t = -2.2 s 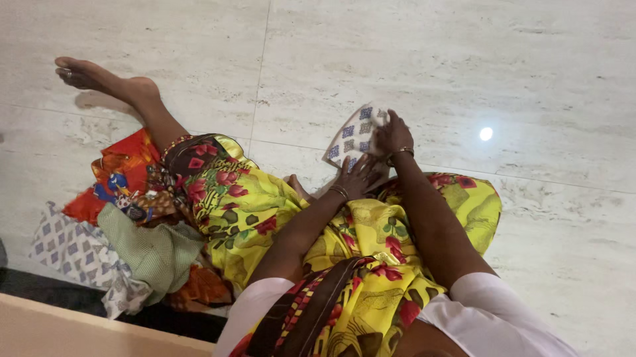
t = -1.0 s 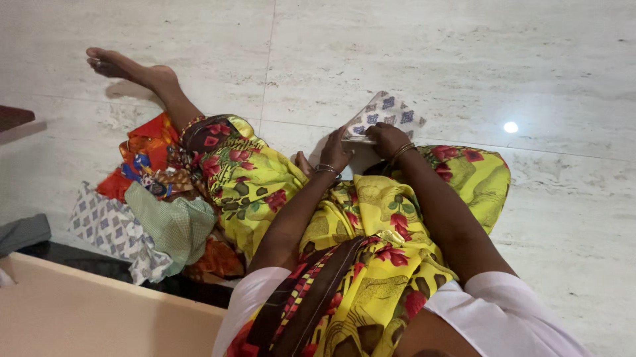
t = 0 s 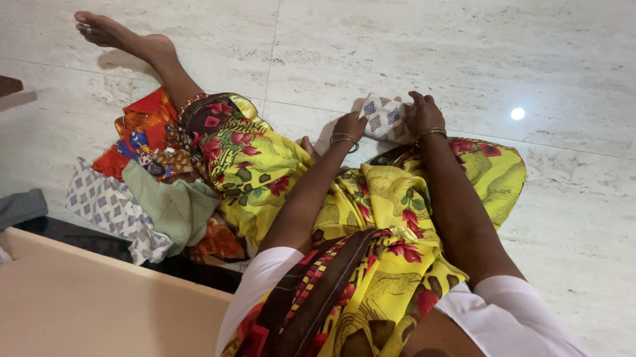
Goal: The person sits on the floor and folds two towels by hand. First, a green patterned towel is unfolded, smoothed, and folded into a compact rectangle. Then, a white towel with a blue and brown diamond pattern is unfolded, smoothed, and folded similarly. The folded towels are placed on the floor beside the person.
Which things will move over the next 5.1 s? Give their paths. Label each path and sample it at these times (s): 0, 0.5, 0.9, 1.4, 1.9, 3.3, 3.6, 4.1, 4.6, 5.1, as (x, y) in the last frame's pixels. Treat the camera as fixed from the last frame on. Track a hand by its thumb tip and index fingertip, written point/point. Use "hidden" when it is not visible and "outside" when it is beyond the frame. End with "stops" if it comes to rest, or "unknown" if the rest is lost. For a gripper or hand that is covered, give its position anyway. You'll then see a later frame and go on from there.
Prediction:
white towel with blue and brown diamond pattern: (386, 119) (394, 123) (389, 119) (388, 118) (393, 117) (569, 84) (585, 79) (565, 82) stops
green patterned towel: (172, 205) (172, 205) (172, 205) (172, 205) (172, 205) (172, 205) (172, 205) (172, 205) (172, 205) (187, 182)
left hand: (369, 116)/(359, 120) (369, 123)/(385, 107) (378, 140)/(380, 112) (382, 137)/(380, 110) (377, 135)/(371, 108) (372, 144)/(366, 117) (373, 144)/(368, 116) (373, 141)/(368, 113) (299, 110)/(291, 98) (218, 161)/(194, 162)
right hand: (410, 118)/(411, 94) (407, 112)/(410, 93) (375, 147)/(388, 120) (402, 117)/(423, 101) (415, 113)/(423, 103) (535, 78)/(572, 65) (548, 70)/(589, 59) (536, 68)/(582, 46) (475, 90)/(496, 66) (499, 103)/(518, 83)

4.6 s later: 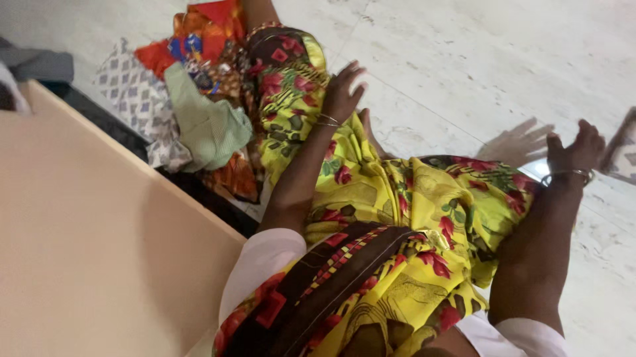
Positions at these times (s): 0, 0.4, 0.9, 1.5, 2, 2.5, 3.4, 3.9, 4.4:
green patterned towel: (207, 124) (227, 116) (233, 118) (234, 115) (236, 91) (218, 53) (428, 71) (367, 52) (455, 48)
left hand: (364, 88)/(361, 73) (263, 107)/(240, 100) (265, 110)/(249, 109) (263, 117)/(254, 113) (239, 49)/(241, 46) (348, 10)/(347, 10) unknown
right hand: (548, 136)/(581, 121) (565, 158)/(595, 146) (575, 162)/(603, 153) (574, 157)/(598, 146) (570, 154)/(605, 137) (505, 136)/(531, 118) (491, 119)/(496, 114) (453, 156)/(457, 147) outside

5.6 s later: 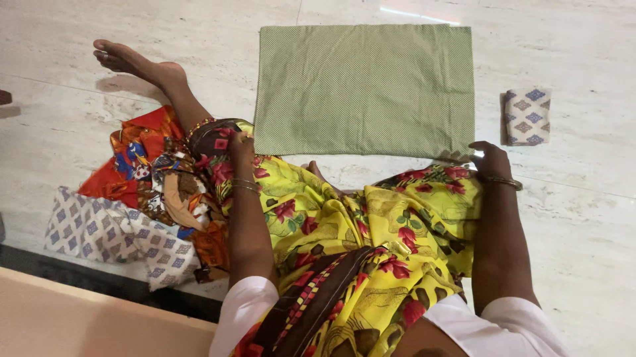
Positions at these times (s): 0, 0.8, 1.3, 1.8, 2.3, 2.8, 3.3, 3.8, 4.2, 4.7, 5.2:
green patterned towel: (364, 91) (367, 91) (371, 91) (378, 93) (406, 89) (418, 90) (408, 93) (394, 90) (371, 88) (365, 92) (363, 98)
left hand: (253, 128)/(245, 125) (269, 138)/(252, 134) (271, 138)/(264, 143) (279, 120)/(267, 113) (389, 106)/(384, 99) (435, 155)/(437, 148) (422, 182)/(425, 170) (369, 165)/(365, 148) (329, 149)/(319, 136) (336, 149)/(340, 151) (348, 164)/(344, 155)
right hand: (470, 154)/(470, 142) (462, 156)/(467, 137) (465, 157)/(470, 142) (461, 161)/(467, 143) (452, 143)/(454, 135) (436, 135)/(439, 123) (434, 142)/(436, 118) (439, 144)/(430, 128) (386, 155)/(381, 137) (358, 168)/(350, 143) (372, 124)/(368, 114)

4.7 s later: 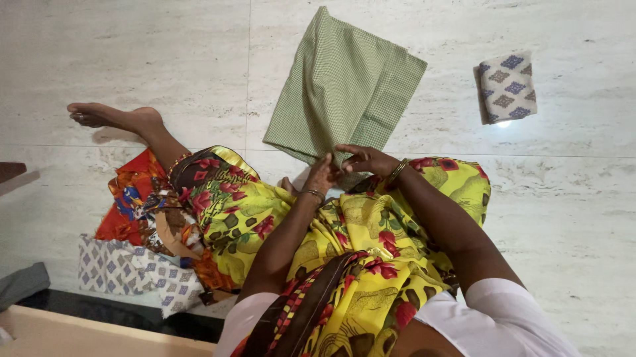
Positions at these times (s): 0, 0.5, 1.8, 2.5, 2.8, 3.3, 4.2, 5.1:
green patterned towel: (345, 96) (343, 102) (347, 117) (351, 112) (351, 114) (351, 108) (351, 95) (341, 99)
left hand: (328, 155)/(332, 156) (338, 167)/(334, 159) (336, 190)/(339, 184) (350, 198)/(353, 192) (354, 206)/(358, 200) (326, 164)/(320, 150) (313, 154)/(303, 133) (308, 160)/(300, 146)
right hand: (348, 169)/(338, 146) (355, 125)/(352, 116) (377, 105)/(381, 97) (398, 106)/(406, 95) (402, 105)/(419, 93) (355, 162)/(360, 139) (330, 175)/(324, 150) (374, 153)/(380, 152)

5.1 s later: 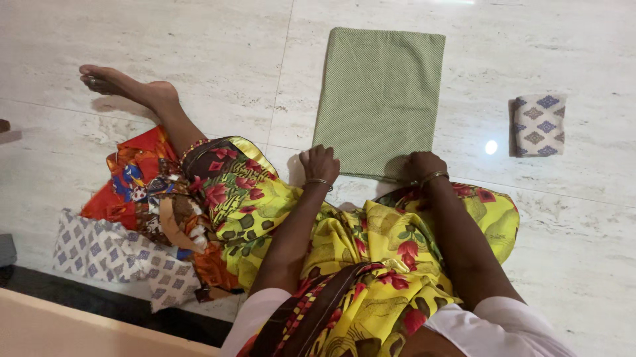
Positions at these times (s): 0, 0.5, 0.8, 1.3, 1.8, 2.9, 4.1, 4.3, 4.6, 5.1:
green patterned towel: (380, 104) (384, 98) (388, 100) (389, 104) (390, 108) (386, 112) (388, 111) (391, 107) stops
left hand: (338, 161)/(331, 146) (356, 149)/(353, 128) (363, 153)/(358, 131) (361, 154)/(353, 132) (363, 159)/(358, 137) (366, 112)/(357, 89) (367, 113)/(358, 90) (382, 108)/(376, 83) (405, 79)/(403, 53) (324, 92)/(310, 69)
right hand: (406, 162)/(410, 162) (354, 153)/(358, 131) (407, 128)/(425, 109) (351, 149)/(354, 126) (420, 87)/(439, 68) (383, 131)/(399, 105) (409, 112)/(431, 92) stops

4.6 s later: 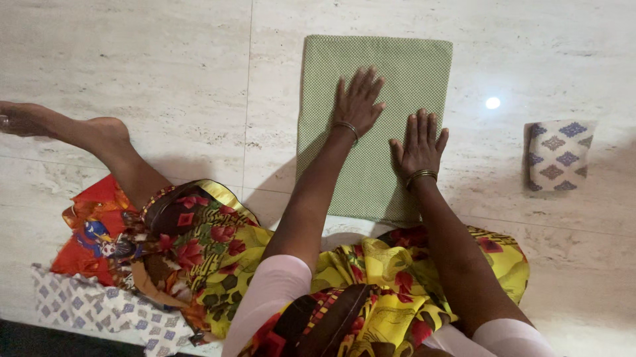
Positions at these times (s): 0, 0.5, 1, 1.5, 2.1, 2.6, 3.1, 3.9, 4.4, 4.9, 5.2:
green patterned towel: (373, 128) (374, 125) (357, 112) (356, 113) (351, 124) (350, 123) (350, 145) (349, 167) (351, 163) stops
left hand: (384, 102)/(380, 74) (299, 116)/(282, 93) (282, 164)/(273, 149) (299, 188)/(304, 168) (290, 184)/(292, 182) (290, 183)/(293, 172) (285, 195)/(282, 189) (290, 140)/(288, 146) (293, 126)/(290, 130) (331, 151)/(326, 131) (342, 167)/(338, 143)
right hand: (393, 138)/(415, 114) (394, 136)/(416, 112) (414, 149)/(420, 134) (396, 190)/(396, 175) (395, 180)/(395, 176) (399, 169)/(397, 166) (410, 193)/(407, 185) (399, 153)/(403, 138) (406, 144)/(413, 131) (366, 149)/(372, 131) (341, 170)/(343, 144)

